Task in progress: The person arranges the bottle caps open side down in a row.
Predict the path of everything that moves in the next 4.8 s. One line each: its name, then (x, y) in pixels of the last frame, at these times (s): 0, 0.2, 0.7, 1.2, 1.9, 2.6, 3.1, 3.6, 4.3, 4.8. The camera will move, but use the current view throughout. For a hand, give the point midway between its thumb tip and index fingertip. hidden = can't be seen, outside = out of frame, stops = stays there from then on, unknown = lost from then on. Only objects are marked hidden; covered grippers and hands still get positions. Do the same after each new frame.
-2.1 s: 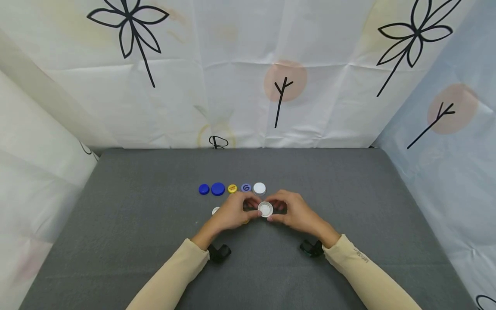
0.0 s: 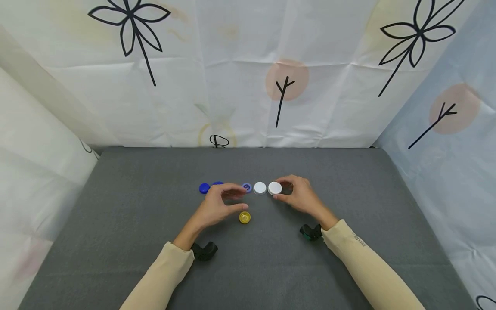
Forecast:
yellow bottle cap: (245, 217) (245, 217) (245, 217) (245, 217) (250, 208) (252, 202) (256, 200) (255, 199) (270, 190) (290, 185)
left hand: (246, 200) (236, 201) (240, 215) (244, 220) (249, 211) (247, 204) (250, 203) (250, 202) (240, 200) (219, 201)
right hand: (274, 191) (275, 189) (273, 189) (251, 217) (250, 209) (253, 203) (253, 203) (254, 201) (269, 193) (290, 187)

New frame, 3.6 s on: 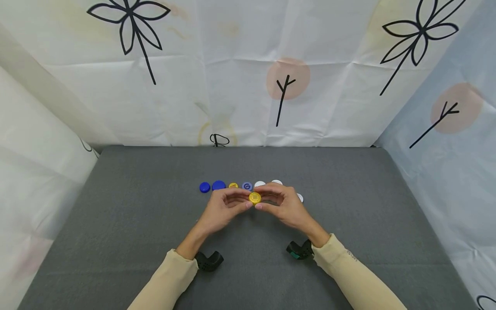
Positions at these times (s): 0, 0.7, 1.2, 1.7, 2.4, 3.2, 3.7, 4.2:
yellow bottle cap: (255, 198) (271, 189) (291, 185) stops
white bottle cap with green print: hidden hidden (219, 211) (219, 210) (227, 205) (257, 203) stops
left hand: (251, 201) (240, 200) (219, 201) (217, 209) (227, 210) (257, 207) (254, 203) (254, 202)
right hand: (254, 201) (269, 192) (291, 187) (289, 188) (276, 192) (258, 203) stops

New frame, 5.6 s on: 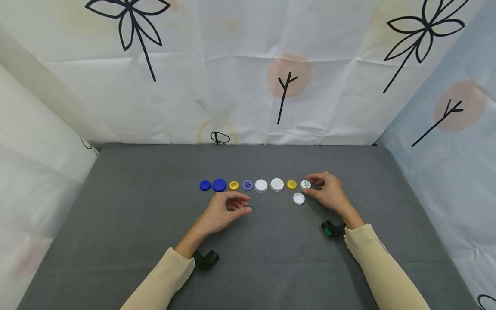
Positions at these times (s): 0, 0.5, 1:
small plain white bottle cap: (298, 198) (296, 199) (269, 208)
left hand: (249, 207) (255, 208) (265, 209)
right hand: (304, 187) (295, 202) (266, 212)

